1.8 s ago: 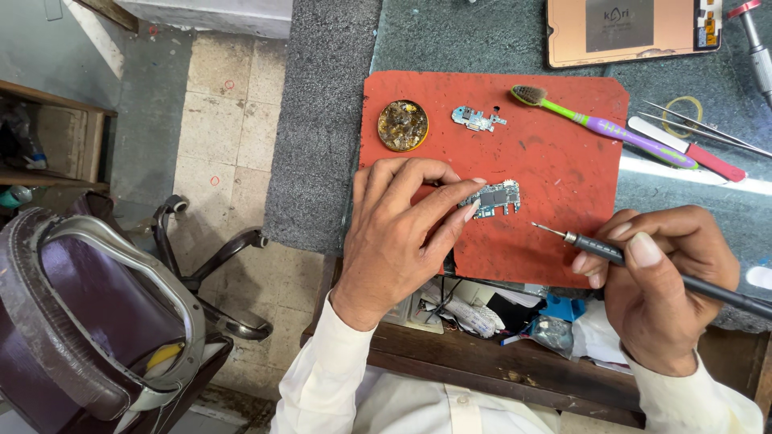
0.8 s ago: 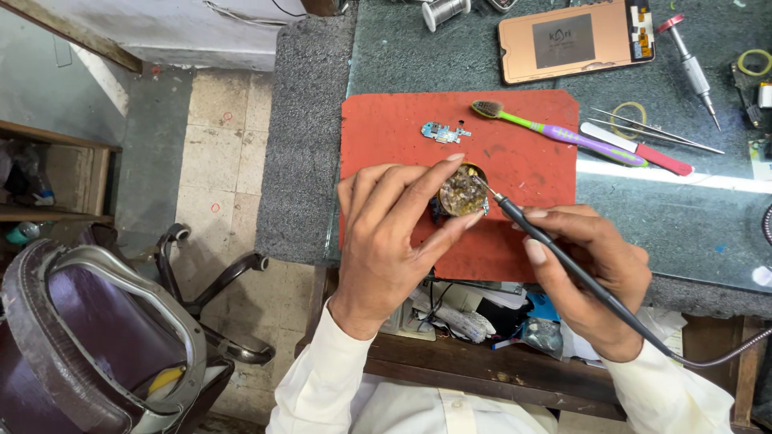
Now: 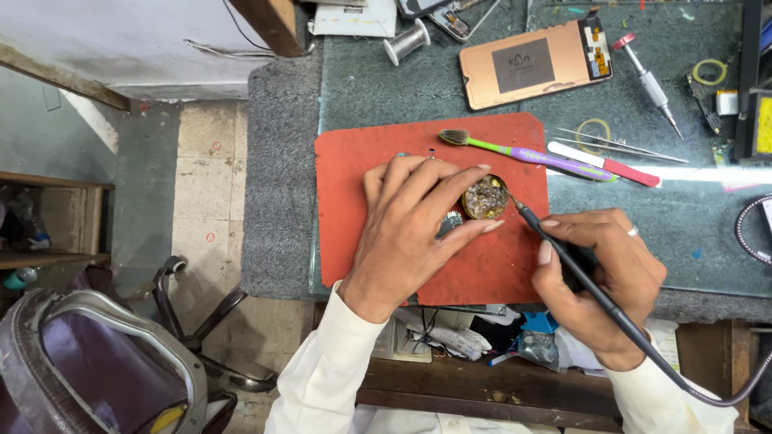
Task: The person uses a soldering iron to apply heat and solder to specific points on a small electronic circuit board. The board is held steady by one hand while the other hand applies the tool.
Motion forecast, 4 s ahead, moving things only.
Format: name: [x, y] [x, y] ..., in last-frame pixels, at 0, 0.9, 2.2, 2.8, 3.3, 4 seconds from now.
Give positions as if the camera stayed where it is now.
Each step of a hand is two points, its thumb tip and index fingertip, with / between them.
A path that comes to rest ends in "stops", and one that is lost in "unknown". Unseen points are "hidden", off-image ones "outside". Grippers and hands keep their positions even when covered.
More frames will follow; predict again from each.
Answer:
black soldering iron: [581, 277] [573, 275] [570, 271] [582, 278] [517, 309] [505, 310]
round gold tin of flux: [485, 197] [482, 196] [480, 197] [454, 170] stops
left hand: [493, 229]/[481, 169] [490, 231]/[478, 170] [487, 230]/[478, 171] [472, 213]/[452, 141] [405, 244]/[411, 194] [400, 240]/[428, 206]
right hand: [548, 243]/[559, 233] [539, 244]/[549, 230] [535, 244]/[546, 229] [555, 247]/[561, 232] [482, 279]/[490, 269] [473, 276]/[475, 268]

